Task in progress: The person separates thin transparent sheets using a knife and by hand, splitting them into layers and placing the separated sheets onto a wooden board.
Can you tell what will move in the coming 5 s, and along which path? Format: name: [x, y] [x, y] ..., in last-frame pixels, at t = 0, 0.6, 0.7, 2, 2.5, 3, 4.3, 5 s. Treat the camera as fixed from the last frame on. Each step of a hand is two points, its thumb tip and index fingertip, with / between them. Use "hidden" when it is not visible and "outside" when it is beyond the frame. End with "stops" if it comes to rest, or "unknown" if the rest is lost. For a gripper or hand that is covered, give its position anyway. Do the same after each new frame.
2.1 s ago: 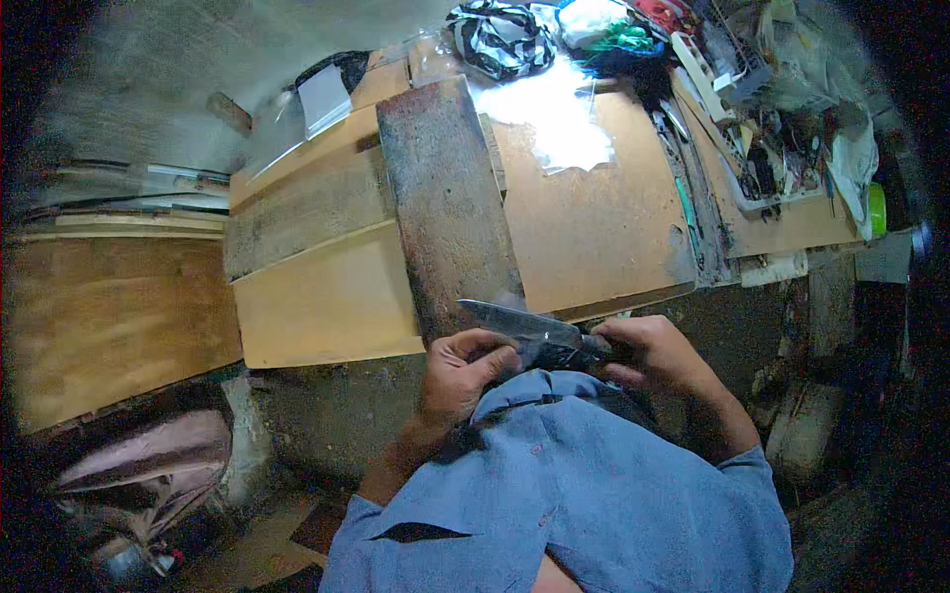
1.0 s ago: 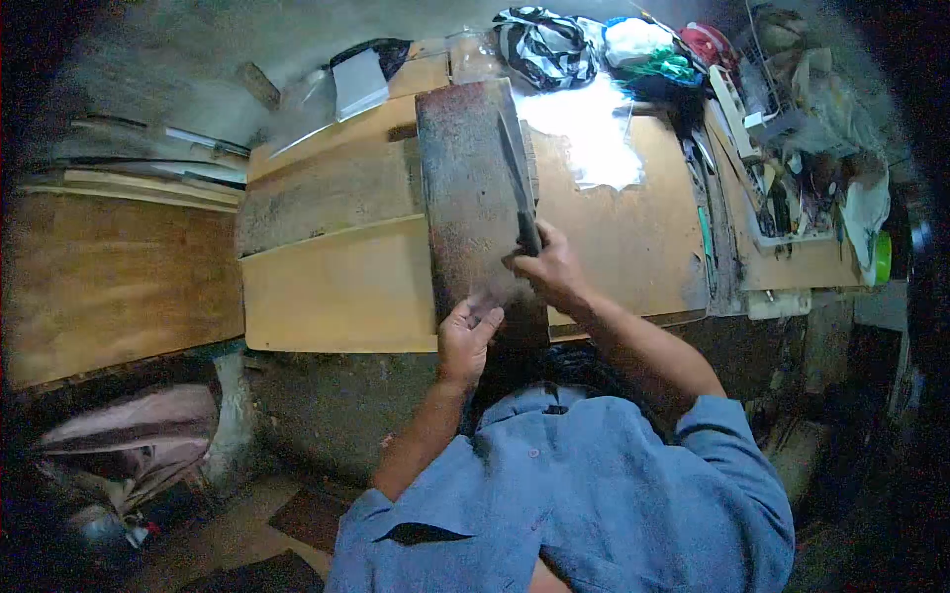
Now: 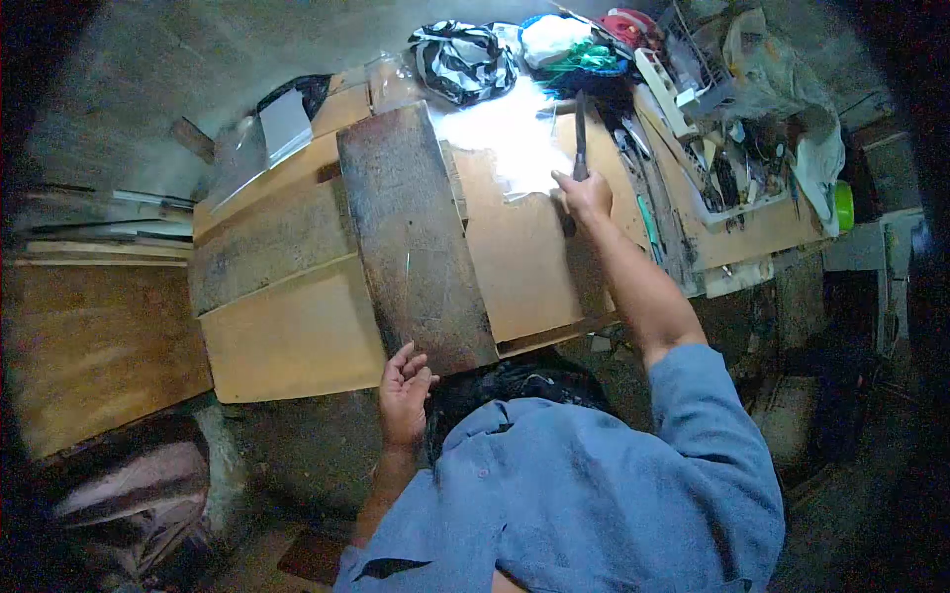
dark-handled knife: [580, 142] [602, 155] [608, 164] [642, 234] [668, 240] [601, 264] [574, 282] [590, 274]
thin transparent sheet: hidden [544, 183] [546, 190] [579, 265] [592, 287] [530, 348] [500, 387] [496, 371]
thin transparent sheet: hidden [541, 177] [543, 184] [569, 257] stops
left hand: [424, 369]/[409, 345] [432, 368]/[419, 345] [435, 366]/[423, 342] [560, 316]/[553, 276] [554, 278]/[562, 271] [499, 342]/[502, 345] [462, 399]/[459, 397] [426, 367]/[421, 331]
right hand: [555, 174]/[576, 181] [580, 188]/[584, 195] [580, 194]/[583, 200] [614, 260]/[619, 265] [634, 277]/[635, 268] [567, 327]/[572, 315] [556, 331]/[547, 323] [533, 349]/[550, 327]

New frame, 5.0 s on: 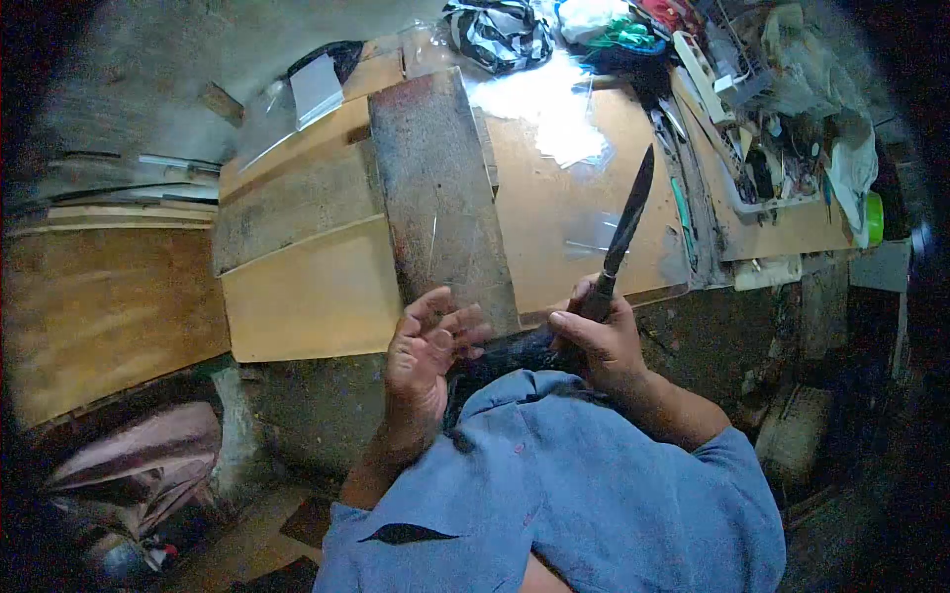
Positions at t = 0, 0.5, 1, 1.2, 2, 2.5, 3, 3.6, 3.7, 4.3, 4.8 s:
dark-handled knife: [620, 245] [618, 248] [614, 248] [609, 246] [590, 259] [515, 239] [573, 228] [586, 240] [586, 240] [571, 246] [592, 247]
left hand: [444, 327]/[442, 291] [463, 325]/[438, 286] [455, 322]/[433, 284] [451, 319]/[434, 284] [468, 326]/[463, 292] [508, 338]/[515, 338] [473, 316]/[482, 314] [456, 323]/[476, 329] [462, 324]/[481, 326] [489, 317]/[492, 323] [513, 322]/[521, 328]
right hand: [557, 318]/[576, 297] [561, 322]/[579, 298] [559, 332]/[577, 306] [555, 333]/[575, 306] [552, 342]/[567, 308] [527, 334]/[517, 289] [526, 314]/[546, 292] [543, 318]/[562, 292] [541, 319]/[560, 293] [561, 322]/[575, 299] [550, 333]/[570, 305]

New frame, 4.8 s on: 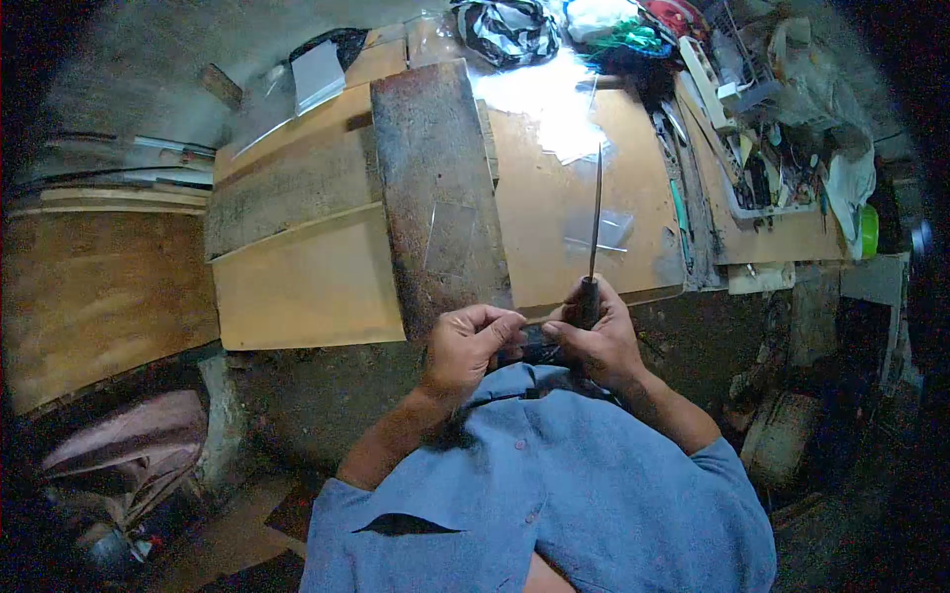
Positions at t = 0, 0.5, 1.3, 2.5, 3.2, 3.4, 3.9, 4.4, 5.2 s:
dark-handled knife: [595, 243] [599, 245] [598, 243] [593, 239] [614, 235] [609, 238] [609, 240] [608, 234] [569, 246]
thin transparent sheet: [531, 335] [505, 332] [506, 333] [524, 326] [533, 325] [529, 326] [523, 327] [520, 323] [523, 331]
left hand: [513, 315]/[521, 322] [460, 308]/[467, 314] [456, 309]/[465, 312] [498, 322]/[502, 321] [494, 310]/[494, 309] [485, 308]/[491, 309] [470, 311]/[481, 314] [467, 309]/[476, 315] [509, 340]/[509, 337]
right hand: [550, 327]/[571, 300] [549, 326]/[569, 300] [549, 325]/[570, 299] [563, 295]/[571, 287] [570, 306]/[587, 280] [561, 311]/[580, 282] [564, 304]/[582, 277] [563, 297]/[580, 270] [540, 328]/[556, 291]

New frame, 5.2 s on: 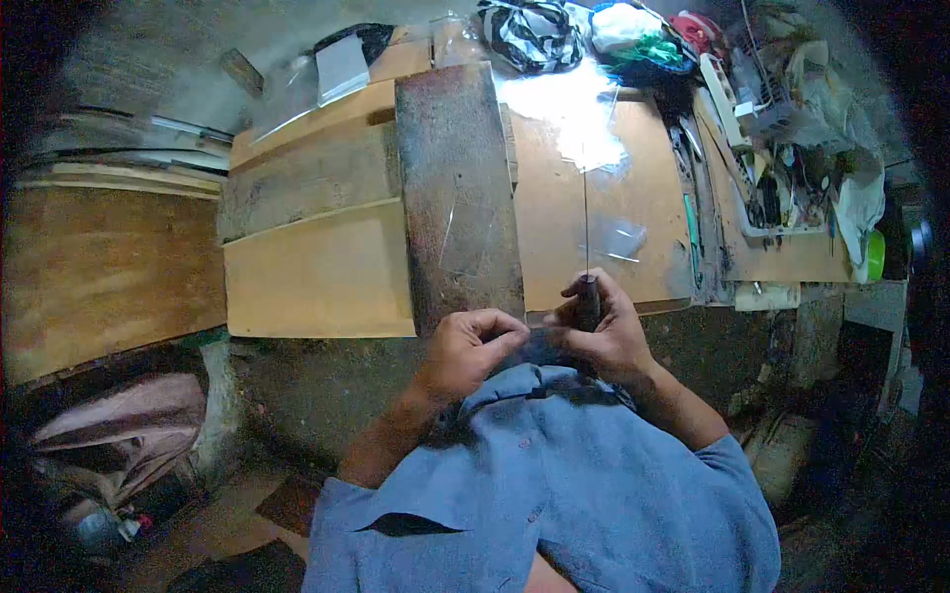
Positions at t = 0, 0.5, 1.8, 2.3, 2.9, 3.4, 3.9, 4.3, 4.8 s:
dark-handled knife: [586, 252] [577, 249] [568, 320] [579, 344] [551, 309] [587, 348] [560, 338] [580, 344] [542, 330]
thin transparent sheet: [536, 332] [525, 324] [503, 331] [494, 323] [504, 326] [490, 327] [506, 329] [492, 318] [537, 346]
left hand: [522, 340]/[521, 338] [510, 321]/[517, 334] [488, 324]/[494, 335] [487, 326]/[490, 329] [497, 334]/[496, 342] [467, 308]/[473, 323] [497, 334]/[496, 340] [481, 328]/[485, 335] [541, 365]/[542, 364]
right hand: [554, 330]/[571, 295] [563, 332]/[571, 303] [615, 370]/[599, 338] [632, 382]/[616, 356] [606, 347]/[590, 316] [643, 382]/[625, 351] [618, 370]/[598, 342] [635, 381]/[617, 349] [607, 357]/[586, 330]

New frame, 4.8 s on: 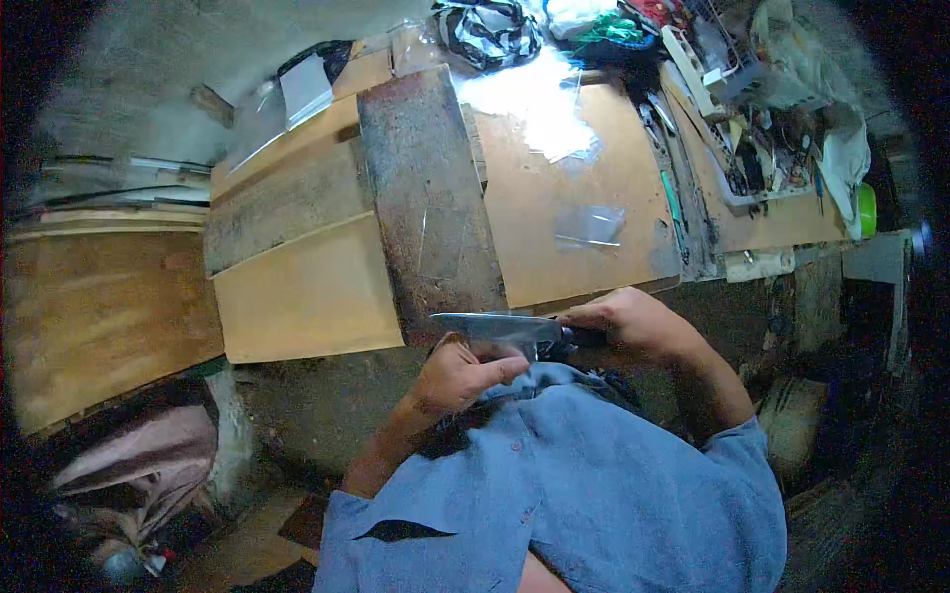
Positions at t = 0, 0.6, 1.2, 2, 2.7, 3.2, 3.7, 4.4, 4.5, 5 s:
dark-handled knife: [520, 328] [544, 242] [510, 225] [529, 326] [497, 327] [498, 229] [480, 180] [670, 216] [667, 217] [633, 224]
thin transparent sheet: [515, 344] [518, 321] [487, 320] [427, 337] [490, 341] [470, 304] [441, 233] [456, 231] stops
left hand: [521, 363]/[523, 362] [503, 308]/[508, 309] [479, 331]/[483, 326] [412, 314]/[420, 320] [495, 366]/[497, 366] [481, 324]/[482, 326] [439, 292]/[404, 255] [479, 304]/[439, 257] stops
right hand: [589, 347]/[565, 323] [528, 324]/[540, 297] [500, 304]/[514, 280] [584, 366]/[571, 337] [564, 345]/[548, 319] [488, 299]/[496, 277] [455, 226]/[468, 213] [638, 240]/[648, 240] [637, 241]/[647, 241] [612, 254]/[621, 250]

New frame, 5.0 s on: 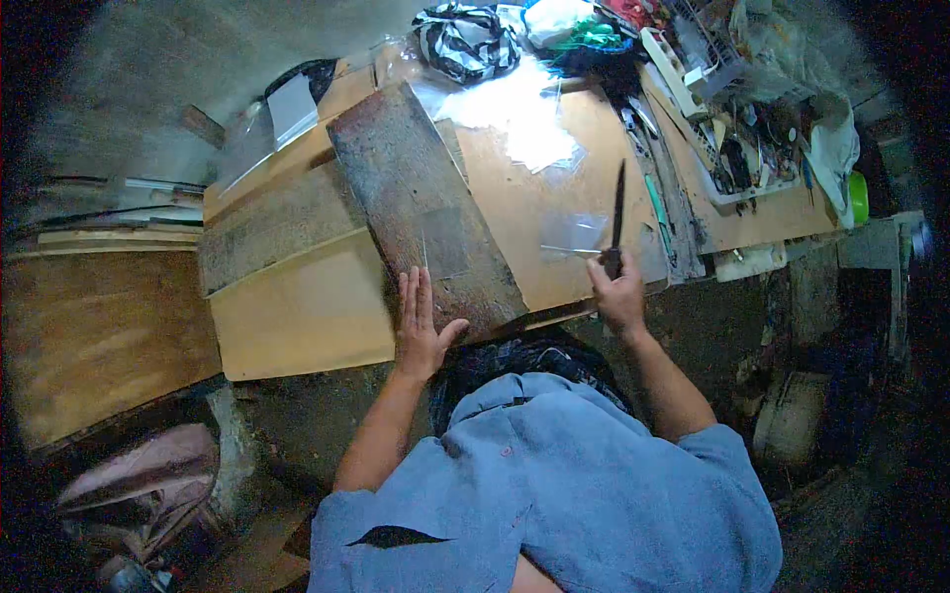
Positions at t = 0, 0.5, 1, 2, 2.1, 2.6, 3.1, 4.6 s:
dark-handled knife: [616, 230] [509, 246] [609, 218] [643, 209] [644, 209] [648, 230] [564, 256] [536, 271]
thin transparent sheet: [573, 233] [573, 233] [573, 233] [584, 222] [583, 223] [577, 252] [510, 336] [467, 332]
left hand: [464, 321]/[422, 269] [455, 321]/[382, 273] [443, 327]/[378, 281] [434, 324]/[399, 287] [448, 321]/[419, 282] [505, 313]/[498, 283] [472, 329]/[481, 340] [419, 337]/[436, 345]
right hand: [596, 261]/[605, 257] [511, 301]/[516, 277] [585, 257]/[595, 250] [617, 216]/[624, 223] [618, 218]/[624, 223] [620, 244]/[621, 249] [538, 320]/[540, 304] [514, 330]/[519, 311]

